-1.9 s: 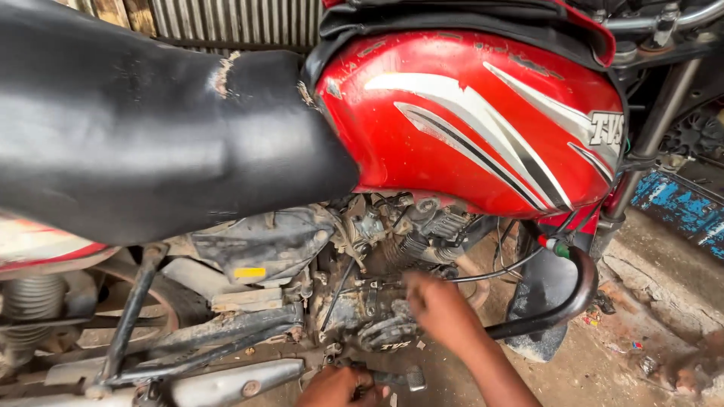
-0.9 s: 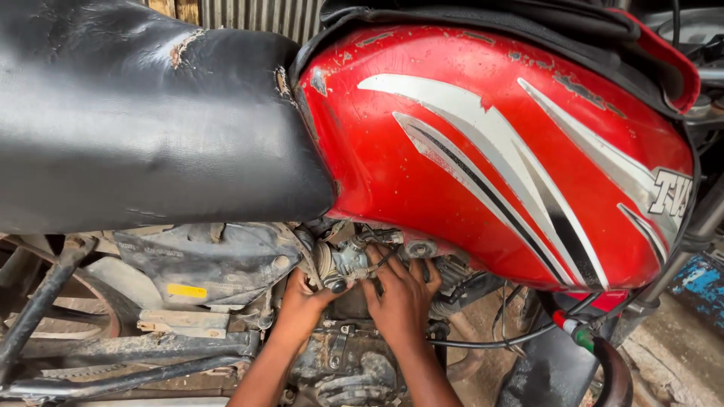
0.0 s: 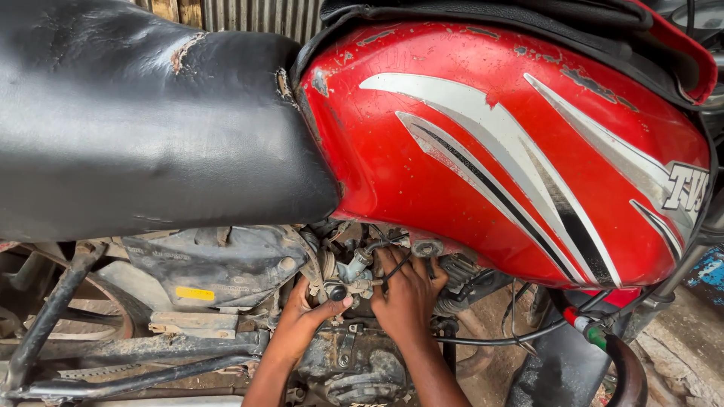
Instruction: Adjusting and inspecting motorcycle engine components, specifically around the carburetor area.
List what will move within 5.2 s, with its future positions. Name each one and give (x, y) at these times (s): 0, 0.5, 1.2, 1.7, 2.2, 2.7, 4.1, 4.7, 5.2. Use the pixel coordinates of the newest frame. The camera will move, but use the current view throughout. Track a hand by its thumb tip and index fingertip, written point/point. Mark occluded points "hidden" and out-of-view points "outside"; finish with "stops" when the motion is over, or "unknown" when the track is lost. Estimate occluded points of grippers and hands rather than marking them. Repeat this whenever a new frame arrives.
carburetor float bowl with black drain tube: hidden hidden hidden hidden (337, 302) (334, 303) (349, 296) stops
black flanged intake spacer: hidden (392, 289) (374, 350) (369, 357) hidden hidden hidden hidden hidden
left hand: (347, 301)/(339, 272) (344, 300)/(336, 272) (322, 287)/(313, 269) (302, 286)/(307, 281) (317, 271)/(317, 263) (318, 265)/(320, 256) (318, 259)/(326, 253) (318, 259)/(324, 256) (319, 268)/(330, 270)
right hand: (378, 285)/(380, 248) (379, 287)/(389, 252) (368, 366)/(372, 331) (368, 380)/(364, 333) (364, 295)/(355, 287) (394, 273)/(350, 255) (381, 262)/(336, 293) (388, 269)/(341, 283) (386, 272)/(337, 297)

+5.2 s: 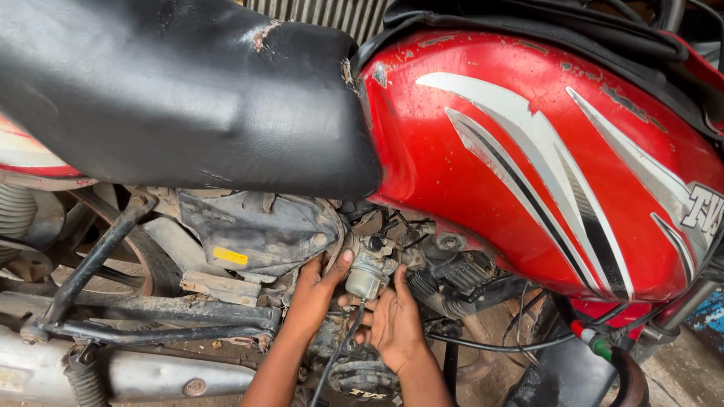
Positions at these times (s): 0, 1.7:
grey metal carburetor body: (373, 253) (397, 245)
carburetor float bowl with black drain tube: (363, 282) (387, 270)
left hand: (345, 252)/(352, 258) (357, 283)/(356, 283)

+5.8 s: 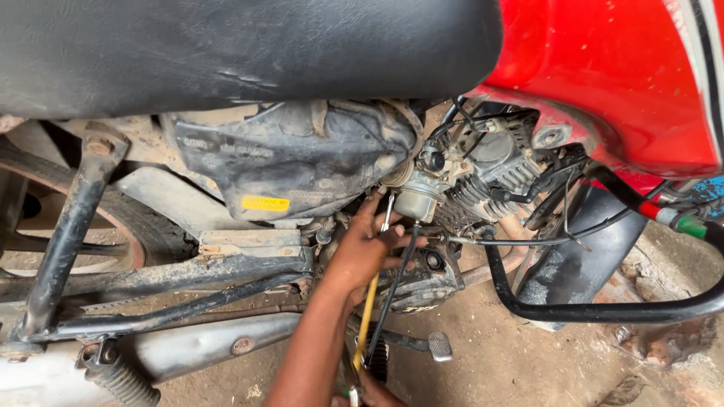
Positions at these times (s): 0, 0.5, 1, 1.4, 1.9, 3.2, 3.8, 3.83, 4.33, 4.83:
long yellow screwdriver with green handle: (369, 305) (373, 308) (371, 301) (375, 307) (382, 310) (376, 301) (394, 349) (397, 351) (407, 315) (409, 310)
left hand: (403, 229)/(384, 190) (394, 226)/(378, 190) (389, 229)/(375, 195) (389, 236)/(396, 224) (402, 249)/(405, 240) (383, 204)/(393, 207) (381, 217)/(382, 218) (381, 218)/(381, 221) (403, 249)/(414, 254) (428, 241)/(441, 254)

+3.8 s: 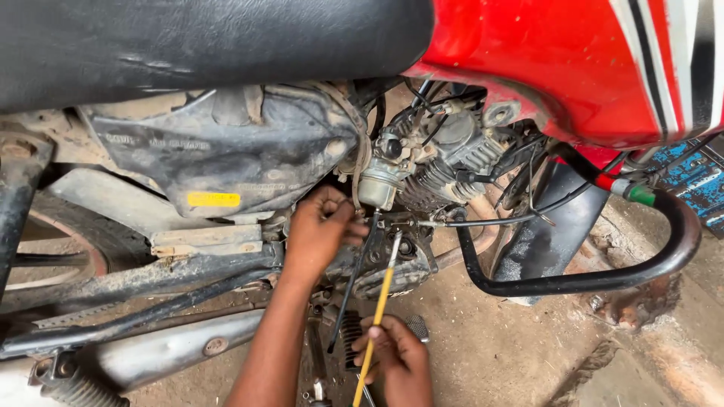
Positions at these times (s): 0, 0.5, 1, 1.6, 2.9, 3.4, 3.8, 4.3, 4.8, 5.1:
long yellow screwdriver with green handle: (372, 335) (377, 298) (378, 293) (375, 294) hidden (386, 299) (385, 301) (377, 302) (378, 298) (373, 294)
left hand: (346, 202)/(347, 205) (370, 233)/(381, 236) (392, 222)/(407, 234) (394, 222)/(406, 233) (383, 192)/(388, 203) (408, 213)/(398, 221) (414, 233)/(399, 247) (404, 225)/(407, 247) (390, 202)/(392, 217) (387, 201)/(387, 217)
right hand: (374, 328)/(364, 327) (376, 299)/(362, 293) (378, 292)/(360, 288) (385, 290)/(363, 289) unknown

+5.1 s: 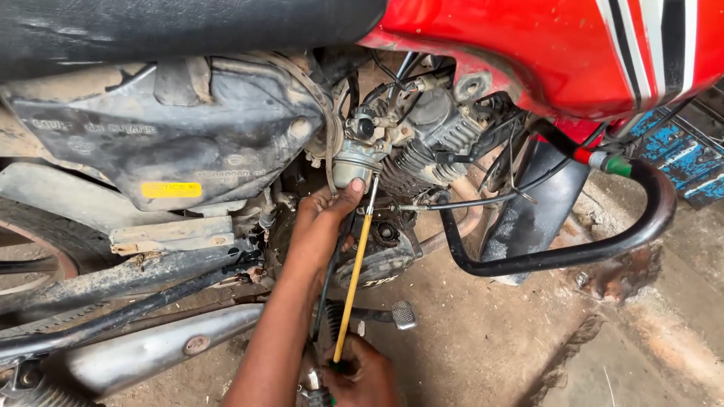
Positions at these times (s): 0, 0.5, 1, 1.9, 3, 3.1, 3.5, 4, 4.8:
carburetor float bowl with black drain tube: (352, 173) (353, 175) (354, 176) (345, 178) (353, 232) (360, 246) (385, 268) (408, 289) (406, 285)
long yellow screwdriver with green handle: (354, 280) (353, 279) (351, 286) (359, 301) (339, 331) (339, 340) (356, 366) (373, 384) outside
left hand: (359, 182)/(361, 199) (360, 184)/(364, 201) (360, 183)/(365, 197) (350, 183)/(353, 201) (349, 256)/(353, 244) (355, 274)/(360, 253) (378, 301)/(386, 271) (397, 321)/(412, 281) (396, 321)/(406, 279)
right hand: (328, 374)/(325, 356) (322, 351)/(333, 345) (339, 324)/(331, 322) (356, 241)/(358, 239) (356, 292)/(348, 281) (360, 303)/(348, 291) (373, 320)/(367, 328) (388, 343)/(379, 351) (393, 360)/(390, 366)

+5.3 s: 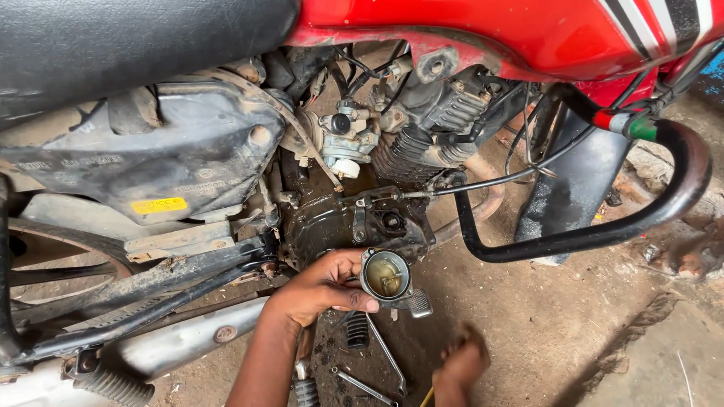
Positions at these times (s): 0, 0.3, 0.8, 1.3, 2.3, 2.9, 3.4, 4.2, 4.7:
carburetor float bowl with black drain tube: (386, 276) (388, 269) (393, 251) (373, 237) (417, 186) (423, 405) (387, 395) (383, 374) (378, 379)
left hand: (373, 311)/(388, 275) (377, 305)/(389, 271) (382, 289)/(396, 260) (234, 338)/(247, 336) (347, 377)/(363, 368) (423, 375)/(437, 375) (384, 371)/(373, 363) (342, 372)/(333, 365) (309, 395)/(311, 392)
right hand: (468, 328)/(464, 324) (410, 290)/(417, 246) (385, 282)/(407, 229) (368, 268)/(384, 215) (434, 232)/(403, 147) outside/(412, 388) outside/(377, 379) (392, 390)/(377, 357) (385, 399)/(369, 363)

